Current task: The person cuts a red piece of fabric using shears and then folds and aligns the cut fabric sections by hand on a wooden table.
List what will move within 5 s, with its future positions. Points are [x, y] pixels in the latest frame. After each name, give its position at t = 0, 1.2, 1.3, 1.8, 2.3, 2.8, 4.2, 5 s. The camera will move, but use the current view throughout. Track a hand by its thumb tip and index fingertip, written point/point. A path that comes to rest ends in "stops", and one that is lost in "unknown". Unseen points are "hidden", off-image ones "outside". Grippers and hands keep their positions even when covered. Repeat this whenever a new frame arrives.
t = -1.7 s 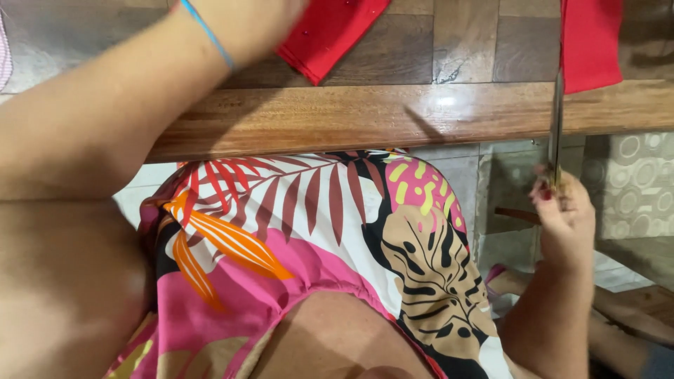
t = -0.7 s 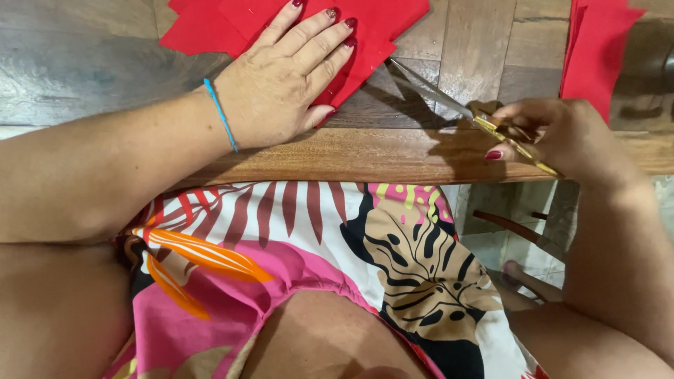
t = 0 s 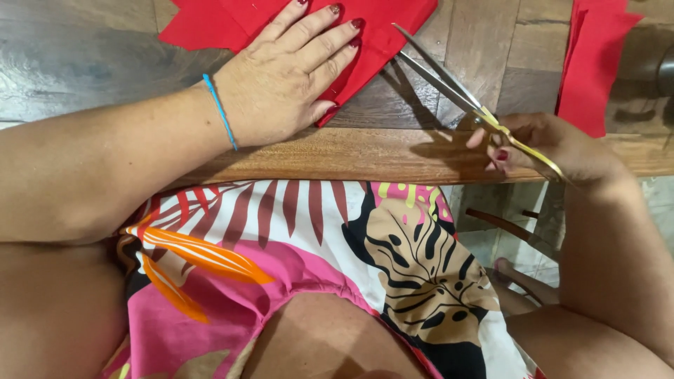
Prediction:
gold-handled shears: [482, 116] [464, 93] [463, 93] [464, 96] [460, 97] [453, 90] [449, 86] [446, 82]
left hand: [336, 109]/[358, 49] [334, 123]/[371, 82] [333, 123]/[372, 82] [334, 123]/[371, 78] [336, 124]/[368, 80] [336, 127]/[370, 87] [338, 133]/[340, 36] [344, 132]/[330, 32]
right hand: [496, 161]/[474, 148] [480, 137]/[466, 111] [478, 133]/[467, 112] [475, 133]/[469, 119] [474, 140]/[464, 118] [465, 134]/[458, 118] [458, 127]/[460, 122] [459, 122]/[457, 111]

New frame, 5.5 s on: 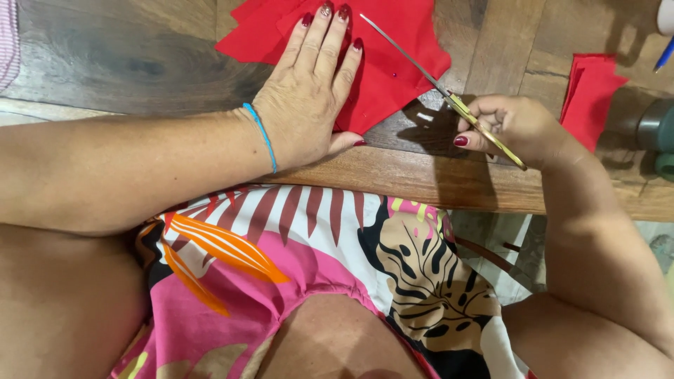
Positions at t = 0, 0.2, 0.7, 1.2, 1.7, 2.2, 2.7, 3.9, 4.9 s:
gold-handled shears: [454, 101] [458, 104] [449, 99] [456, 102] [448, 95] [442, 87] [435, 80] [423, 72] [423, 74]
pinned red fabric: [363, 58] [363, 58] [363, 58] [363, 58] [363, 58] [363, 58] [363, 58] [332, 52] [292, 39]
left hand: [364, 141]/[360, 44] [362, 144]/[359, 42] [347, 125]/[339, 36] [350, 126]/[342, 38] [352, 128]/[344, 40] [353, 128]/[347, 40] [353, 128]/[347, 39] [335, 7]/outside outside
right hand: [463, 143]/[462, 129] [463, 140]/[468, 135] [456, 142]/[456, 128] [456, 138]/[466, 140] [449, 132]/[460, 130] [447, 126]/[453, 116] [439, 123]/[445, 109] [426, 109]/[437, 105] [415, 114]/[426, 81]

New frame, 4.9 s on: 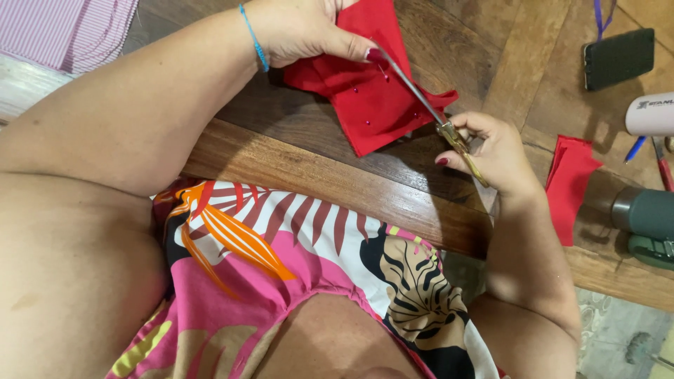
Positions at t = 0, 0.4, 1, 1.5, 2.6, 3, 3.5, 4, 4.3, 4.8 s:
gold-handled shears: [447, 131] [439, 122] [442, 129] [441, 127] [434, 123] [429, 120] [435, 125] [429, 122] stops
left hand: [373, 57]/[377, 46] [366, 57]/[364, 38] [358, 57]/[354, 51] [364, 60]/[372, 59] [378, 70]/[382, 69] [384, 79]/[375, 80] [387, 70]/[377, 70] [390, 68]/[372, 70] [391, 68]/[378, 71] [393, 72]/[371, 79]
right hand: [435, 162]/[448, 136] [422, 150]/[444, 122] [422, 151]/[446, 131] [417, 150]/[444, 130] [410, 149]/[440, 127] [406, 150]/[437, 120] [414, 152]/[432, 137] [409, 156]/[412, 138] [409, 153]/[413, 138] [404, 151]/[411, 137]

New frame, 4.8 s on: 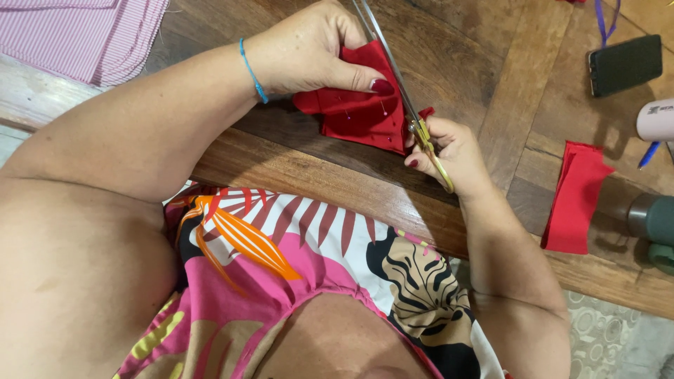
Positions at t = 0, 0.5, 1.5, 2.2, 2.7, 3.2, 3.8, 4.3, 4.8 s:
gold-handled shears: [419, 130] [414, 129] [533, 65] [524, 77] [554, 55] stops
pinned red fabric: [358, 103] [359, 110] [409, 114] [438, 85] [456, 68] [446, 62] [453, 99] [445, 117] [437, 118]
left hand: [388, 85]/[368, 93] [385, 93]/[364, 100] [444, 104]/[445, 100] unknown
right hand: [404, 161]/[411, 148] [400, 160]/[408, 149] [506, 74]/[509, 76] [518, 74]/[539, 82] [516, 99]/[532, 40] [486, 73]/[509, 62] [496, 75]/[503, 67] [502, 64]/[504, 67] [495, 60]/[490, 65]

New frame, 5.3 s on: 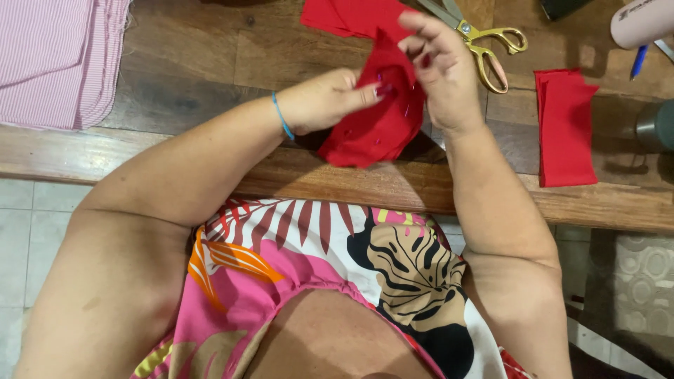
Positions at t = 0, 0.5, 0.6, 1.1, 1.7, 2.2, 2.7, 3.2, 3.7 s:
pinned red fabric: [377, 111] [353, 54] [337, 72] [333, 96] [332, 76] [333, 70] [329, 81] [325, 78] [328, 83]
left hand: [380, 91]/[385, 104] [299, 23]/[315, 4] [276, 24]/[315, 13] [311, 83]/[323, 63] [305, 59]/[311, 48] [321, 56]/[325, 47] [330, 59]/[330, 42] [293, 48]/[315, 39] [338, 61]/[340, 39]
right hand: [434, 59]/[407, 21] [373, 110]/[360, 70] [380, 121]/[361, 85] [377, 121]/[366, 103] [387, 95]/[374, 81] [375, 96]/[368, 81] [354, 86]/[341, 75] [350, 78]/[336, 64] [346, 77]/[337, 58]

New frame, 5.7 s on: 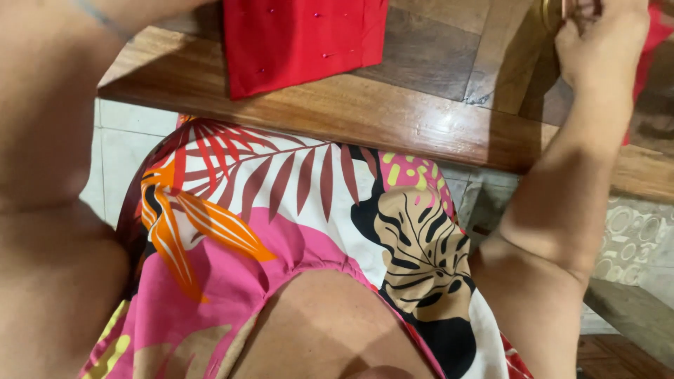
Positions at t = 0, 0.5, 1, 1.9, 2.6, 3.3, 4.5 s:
gold-handled shears: [558, 11] [512, 111] [489, 160] [430, 130] [421, 121] [418, 111] [412, 103]
pinned red fabric: hidden hidden [319, 88] [321, 75] [326, 77] [330, 71] [324, 70]
right hand: [580, 23]/[579, 16] [502, 173]/[511, 139] [503, 188]/[513, 175] [439, 165]/[448, 136] [423, 144]/[443, 117] [430, 132]/[439, 109] [413, 130]/[436, 103]

